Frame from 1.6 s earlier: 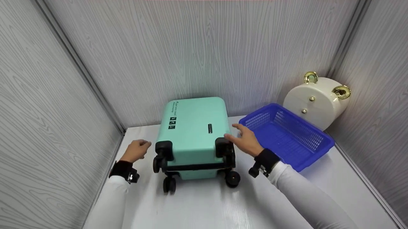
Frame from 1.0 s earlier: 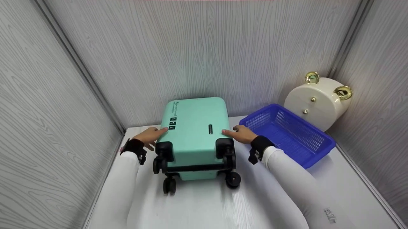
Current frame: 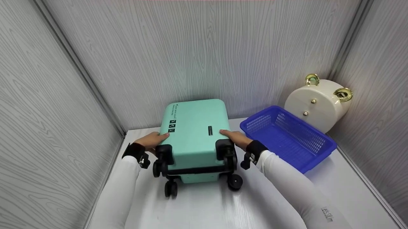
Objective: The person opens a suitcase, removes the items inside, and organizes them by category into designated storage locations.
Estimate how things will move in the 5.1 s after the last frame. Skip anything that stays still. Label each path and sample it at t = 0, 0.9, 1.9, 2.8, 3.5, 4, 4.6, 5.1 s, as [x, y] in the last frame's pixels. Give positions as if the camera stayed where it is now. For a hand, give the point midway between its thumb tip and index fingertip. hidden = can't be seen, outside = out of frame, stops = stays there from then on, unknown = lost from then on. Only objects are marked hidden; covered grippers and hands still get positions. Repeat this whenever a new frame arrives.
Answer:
mint green suitcase: [195, 142] [191, 140] [181, 135] [161, 140] [156, 149] stops
left hand: [167, 134] [161, 131] [158, 141] [114, 145] [106, 163] [113, 170] [111, 175] [169, 156]
right hand: [218, 130] [212, 115] [205, 100] [219, 167] [221, 167] [221, 167] [220, 167] [237, 144]

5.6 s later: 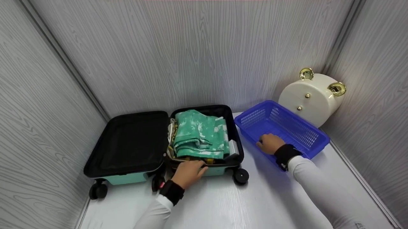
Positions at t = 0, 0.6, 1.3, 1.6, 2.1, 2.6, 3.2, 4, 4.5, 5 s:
blue plastic basket: [282, 135] [281, 139] [276, 146] stops
green and white tie-dye garment: [201, 135] [201, 135] [201, 135] [201, 135] [201, 135] [203, 135] [202, 135] [203, 133] [208, 121] [219, 115]
left hand: [204, 165] [202, 165] [201, 165] [200, 163] [180, 123] [182, 130] [186, 129] [184, 121] [195, 109] [206, 104]
right hand: [256, 143] [250, 145] [240, 145] [240, 143] [226, 118] [220, 125] [219, 133] [220, 138] [219, 124] [222, 123]

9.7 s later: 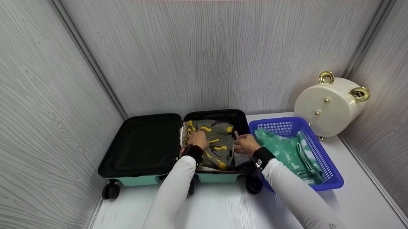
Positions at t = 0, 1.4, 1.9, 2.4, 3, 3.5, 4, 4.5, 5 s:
yellow and gray camouflage garment: [210, 145] [210, 144] [211, 142] [213, 142] [216, 137] [222, 136] [227, 141] [227, 132] [230, 122]
left hand: [202, 135] [205, 148] [193, 132] [193, 131] [189, 128] [203, 132] [205, 137] [207, 115] [217, 106]
right hand: [234, 136] [218, 145] [220, 138] [224, 139] [228, 125] [235, 122] [238, 133] [238, 131] [237, 126]

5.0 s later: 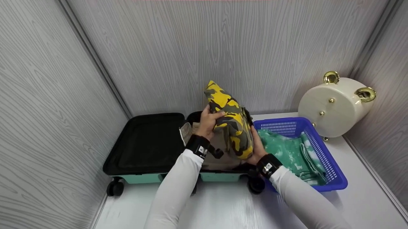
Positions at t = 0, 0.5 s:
yellow and gray camouflage garment: [232, 121] [244, 119]
left hand: [220, 105] [227, 110]
right hand: [240, 125] [261, 121]

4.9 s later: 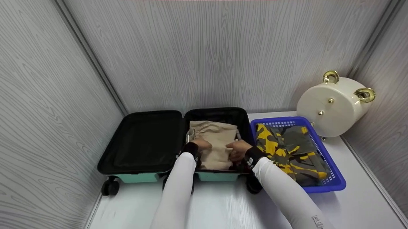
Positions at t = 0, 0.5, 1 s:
left hand: [206, 143] [203, 149] [199, 139]
right hand: [225, 142] [222, 150] [222, 135]

